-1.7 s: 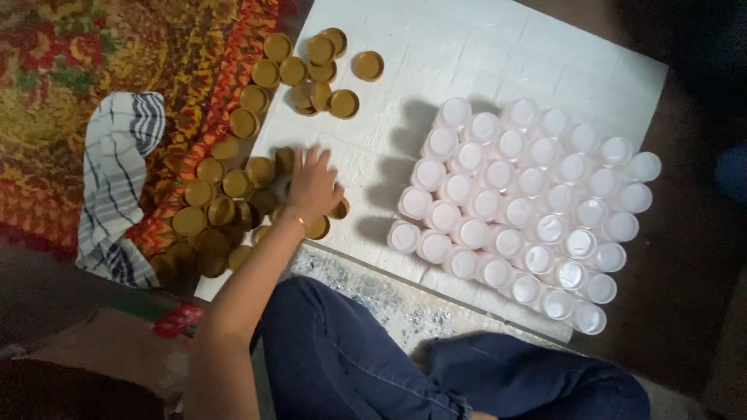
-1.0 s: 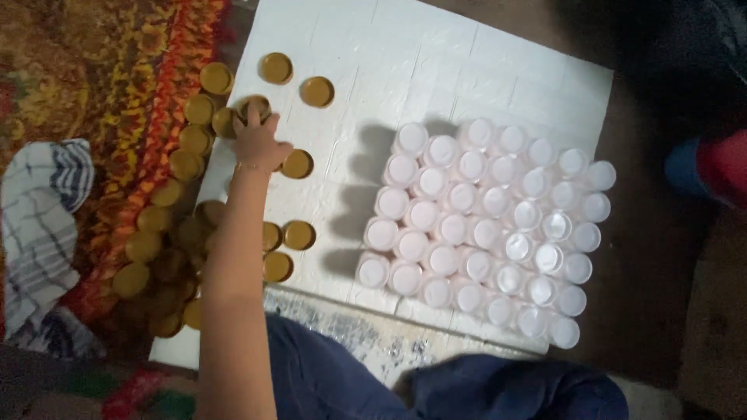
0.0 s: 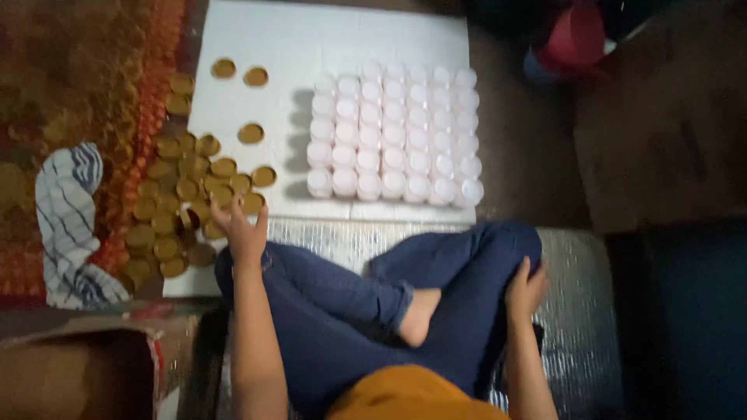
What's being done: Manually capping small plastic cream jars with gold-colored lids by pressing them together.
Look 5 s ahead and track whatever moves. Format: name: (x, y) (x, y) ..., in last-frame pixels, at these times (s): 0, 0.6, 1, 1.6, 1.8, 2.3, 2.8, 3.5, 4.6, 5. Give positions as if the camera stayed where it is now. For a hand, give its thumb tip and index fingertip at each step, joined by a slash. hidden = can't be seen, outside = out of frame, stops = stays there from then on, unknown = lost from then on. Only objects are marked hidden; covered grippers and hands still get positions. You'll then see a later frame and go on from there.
gold jar lid: hidden hidden hidden hidden hidden hidden hidden hidden (184, 197) (299, 227)
pile of gold lids: (187, 201) (187, 201) (187, 201) (187, 201) (187, 201) (187, 201) (158, 206) (150, 211) (166, 203) (166, 203)
left hand: (267, 207)/(237, 195) (264, 217)/(246, 204) (327, 239)/(317, 228) (422, 242)/(420, 243) (404, 246)/(401, 246) (204, 263)/(176, 263) (225, 231)/(186, 228) (257, 207)/(221, 188) (177, 195)/(173, 190) (296, 220)/(293, 216)
right hand: (525, 260)/(538, 263) (494, 228)/(512, 214) (468, 210)/(495, 186) (450, 230)/(476, 210) (462, 225)/(483, 206) (461, 231)/(469, 210) (437, 231)/(447, 211) (489, 211)/(505, 198) (466, 207)/(492, 183) (443, 205)/(466, 179)

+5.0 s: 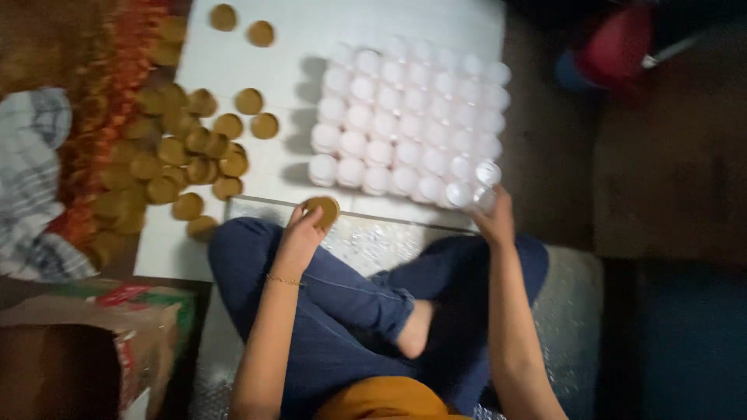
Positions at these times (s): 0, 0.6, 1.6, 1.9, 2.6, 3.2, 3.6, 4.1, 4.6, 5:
white plastic cream jar: (483, 199) (481, 218) (409, 254) (409, 261) (408, 248) (407, 250) (409, 248) (409, 246) stops
gold jar lid: (321, 211) (336, 199) (392, 235) (405, 249) (427, 245) (424, 250) (421, 246) (417, 249) (415, 243) hidden
left hand: (320, 204)/(315, 198) (332, 201)/(325, 193) (390, 240)/(383, 224) (401, 247)/(393, 237) (402, 265)/(411, 232) (404, 261)/(417, 232) (404, 258)/(417, 230) (401, 256)/(415, 228) (402, 256)/(410, 232) (407, 253)/(406, 228)
right hand: (467, 209)/(494, 186) (464, 225)/(501, 210) (400, 269)/(425, 234) (398, 273)/(420, 233) (421, 262)/(432, 234) (418, 269)/(421, 238) (407, 263)/(422, 236) (417, 261)/(406, 246) (413, 256)/(405, 222) (397, 241)/(408, 223)

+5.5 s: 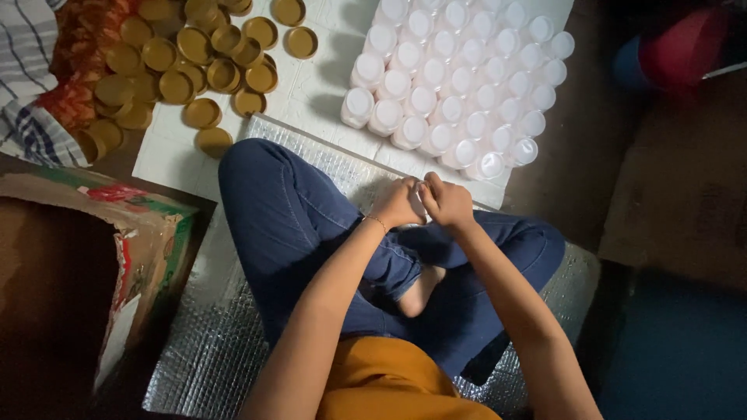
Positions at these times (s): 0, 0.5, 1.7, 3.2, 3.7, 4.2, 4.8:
white plastic cream jar: (417, 202) (418, 197) (419, 206) (416, 203) (418, 198) (527, 198) (618, 110)
gold jar lid: hidden hidden hidden hidden hidden (554, 207) (640, 108)
left hand: (430, 221)/(418, 192) (403, 201)/(414, 179) (414, 222)/(417, 191) (412, 221)/(415, 196) (406, 207)/(422, 176) (372, 178)/(341, 184) (358, 180)/(338, 188)
right hand: (420, 190)/(427, 185) (419, 186)/(425, 184) (421, 189)/(423, 196) (425, 190)/(424, 188) (425, 179)/(420, 187) (531, 198)/(550, 195) (619, 108)/(638, 109)

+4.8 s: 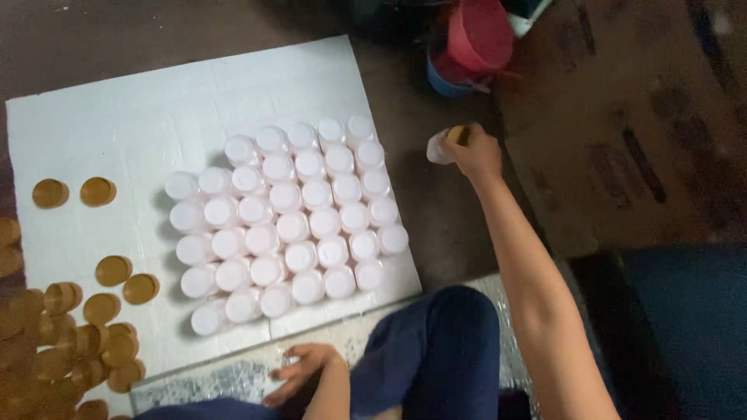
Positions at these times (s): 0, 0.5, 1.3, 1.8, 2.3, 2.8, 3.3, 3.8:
white plastic cream jar: (442, 146) (420, 120) (420, 126) stops
gold jar lid: (456, 135) (429, 104) (426, 118) stops
white plastic cream jar: (392, 239) (392, 239) (392, 239) (392, 239) (390, 247) (347, 317) (335, 335) (335, 335)
pile of gold lids: (64, 338) (64, 338) (64, 338) (64, 338) (64, 338) (64, 338) (49, 350) (83, 331)
left hand: (284, 346)/(272, 366) (285, 346)/(269, 368) (281, 351)/(263, 385) (276, 347)/(263, 368) (279, 339)/(266, 358) (261, 311)/(263, 315) (73, 360)/(35, 374) (120, 353)/(111, 353)
right hand: (443, 142)/(463, 127) (420, 116)/(432, 108) (354, 137)/(352, 106) (406, 252)/(394, 232) (396, 259)/(425, 233) (328, 347)/(356, 304) (385, 353)/(402, 310) (493, 310)/(507, 305)

